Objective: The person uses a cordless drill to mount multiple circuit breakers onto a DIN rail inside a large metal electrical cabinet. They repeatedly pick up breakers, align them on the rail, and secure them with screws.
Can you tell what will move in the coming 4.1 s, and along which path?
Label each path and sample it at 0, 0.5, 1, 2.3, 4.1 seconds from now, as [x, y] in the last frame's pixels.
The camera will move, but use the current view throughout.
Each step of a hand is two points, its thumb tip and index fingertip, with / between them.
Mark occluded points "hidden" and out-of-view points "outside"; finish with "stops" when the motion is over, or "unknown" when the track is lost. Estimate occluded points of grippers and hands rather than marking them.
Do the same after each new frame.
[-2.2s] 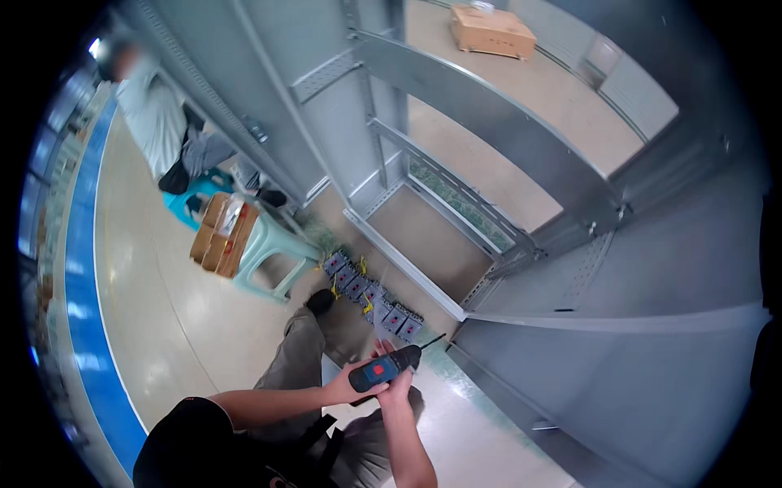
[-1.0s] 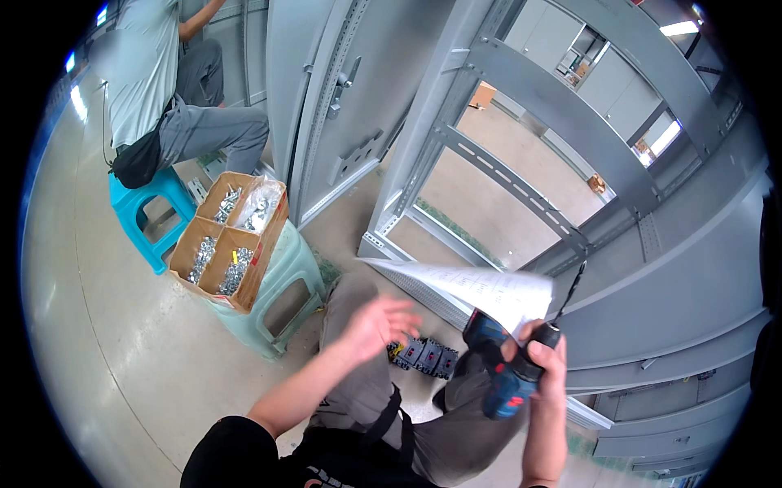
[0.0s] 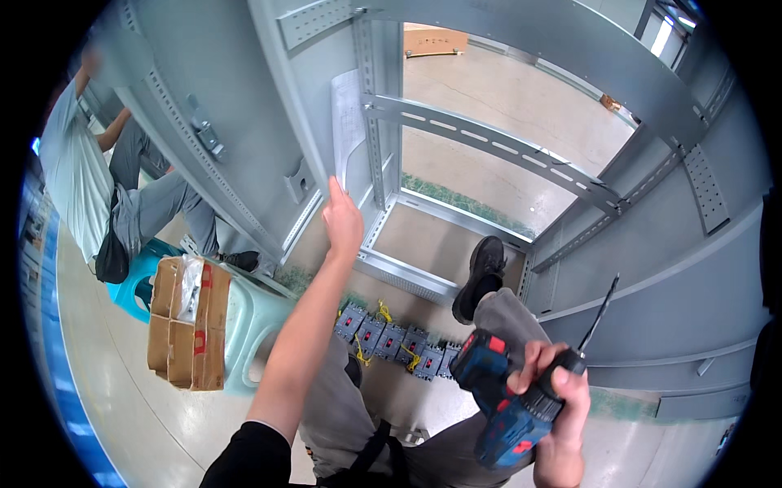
blue cordless drill: [519, 415] [557, 372] [548, 376] [478, 346] [267, 273]
white printed paper sheets: [347, 122] [355, 153] [357, 176] [356, 188] [356, 188]
gray circuit breaker with yellow wires: [349, 322] [349, 322] [349, 322] [349, 322] [365, 307]
left hand: [343, 191]/[335, 177] [358, 203]/[364, 208] [356, 221]/[360, 225] [410, 345]/[437, 301] [289, 276]/[291, 261]
right hand: [560, 378]/[540, 366] [593, 382]/[577, 370] [589, 378]/[576, 370] [515, 272]/[498, 284] [365, 334]/[359, 302]

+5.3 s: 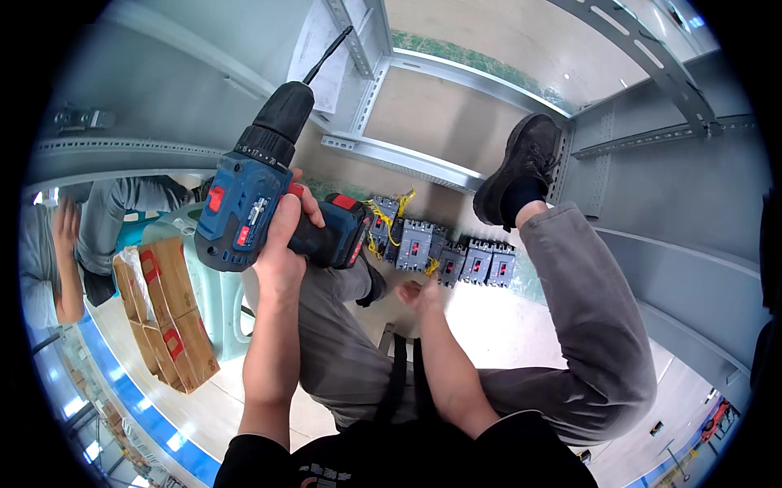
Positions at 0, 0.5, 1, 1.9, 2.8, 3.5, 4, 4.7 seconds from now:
blue cordless drill: [250, 195] [330, 172] [279, 181] hidden hidden hidden hidden hidden
gray circuit breaker with yellow wires: [414, 245] [414, 242] [431, 153] hidden hidden hidden hidden hidden
left hand: [290, 199]/[293, 171] [358, 183]/[354, 167] [313, 191]/[311, 190] unknown
right hand: [437, 271]/[413, 279] [432, 253]/[413, 245] [470, 176]/[440, 161] unknown

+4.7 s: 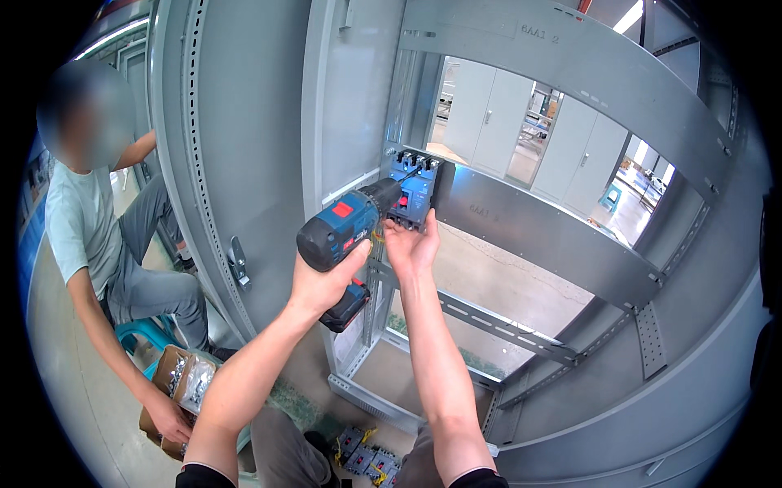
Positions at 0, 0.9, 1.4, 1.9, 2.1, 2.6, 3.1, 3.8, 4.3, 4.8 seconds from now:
blue cordless drill: [343, 224] [348, 224] [354, 219] [336, 289] [343, 292] [341, 287] [343, 278] [340, 284] [356, 235] [336, 222]
left hand: [366, 248]/[363, 235] [368, 248]/[363, 233] [371, 244]/[367, 238] [355, 301]/[352, 297] [360, 301]/[358, 300] [359, 294]/[356, 295] [362, 293]/[359, 285] [362, 298]/[359, 301] [382, 251]/[378, 252] [366, 235]/[367, 244]
right hand: [434, 209]/[412, 199] [434, 209]/[413, 197] [436, 208]/[411, 197] [436, 208]/[413, 195] [436, 208]/[414, 194] [436, 207]/[414, 194] [435, 207]/[413, 195] [437, 208]/[409, 199] [461, 293]/[446, 290] [460, 397]/[451, 398]

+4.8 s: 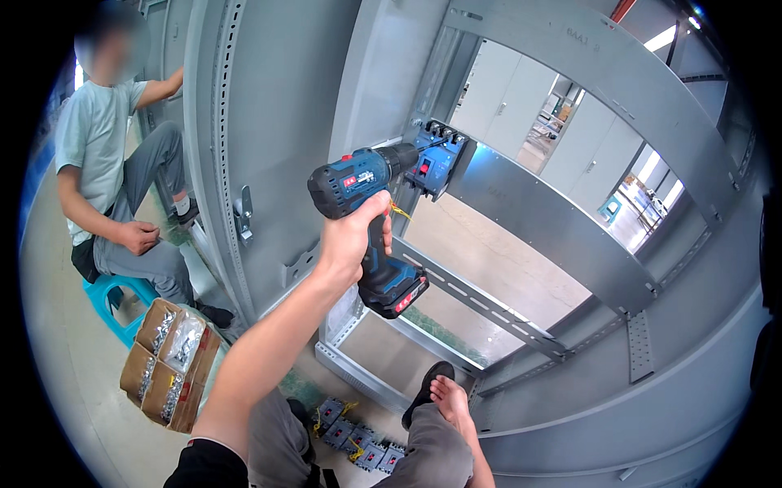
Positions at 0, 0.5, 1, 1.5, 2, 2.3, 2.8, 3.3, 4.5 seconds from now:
blue cordless drill: [358, 181] [384, 180] [320, 214] [262, 374] [269, 374] [263, 376] [261, 375] [263, 371] [268, 375]
gray circuit breaker with yellow wires: [328, 415] [328, 415] [328, 415] [328, 415] [328, 405] [320, 402] [319, 404] [317, 402] [315, 380]
left hand: [388, 197]/[386, 207] [408, 203]/[400, 205] [356, 233]/[356, 237] [277, 388]/[288, 383] [284, 390]/[292, 382] [277, 391]/[287, 383] [272, 391]/[285, 388] [275, 389]/[287, 382] [285, 388]/[291, 382]
right hand: [446, 378]/[437, 378] [446, 382]/[440, 380] [470, 356]/[460, 356] [347, 416]/[347, 421] [327, 423]/[336, 414] [328, 412]/[329, 422] [332, 414]/[326, 419] [333, 412]/[315, 419] [330, 390]/[319, 391]

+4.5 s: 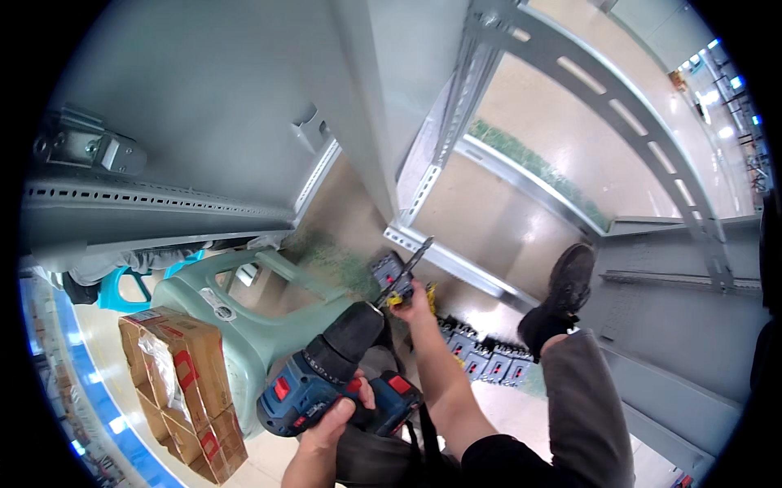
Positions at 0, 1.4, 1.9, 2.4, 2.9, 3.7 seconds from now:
blue cordless drill: [312, 382] [333, 364] hidden hidden hidden hidden
left hand: [347, 408]/[355, 369] [372, 385]/[366, 370] unknown

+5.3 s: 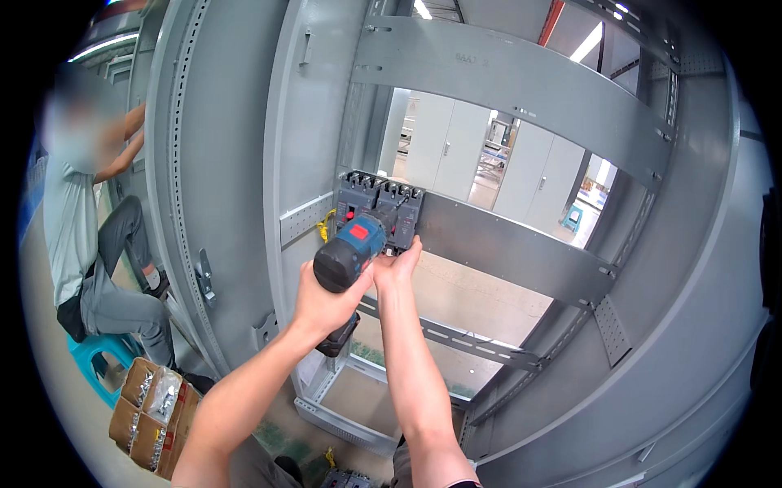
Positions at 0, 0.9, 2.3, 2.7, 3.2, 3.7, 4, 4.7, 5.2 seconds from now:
blue cordless drill: [351, 250] [347, 267] [340, 258] [327, 257] [322, 232] [309, 247] [294, 255] [371, 291] [353, 274]
gray circuit breaker with yellow wires: [398, 215] [396, 220] [394, 217] [383, 216] [380, 207] [377, 213] [375, 221] [414, 225] [406, 219]
left hand: [370, 270]/[364, 258] [366, 286]/[360, 277] [360, 275]/[354, 273] [357, 272]/[350, 277] [345, 249]/[342, 255] [332, 264]/[328, 271] [324, 271]/[319, 269] [377, 305]/[370, 304] [366, 289]/[359, 293]
right hand: [419, 235]/[395, 220] [412, 241]/[393, 224] [413, 237]/[398, 224] [412, 233]/[396, 220] [407, 227]/[387, 220] [406, 232]/[382, 230] [405, 240]/[388, 235] [422, 240]/[403, 230] [417, 238]/[398, 227]

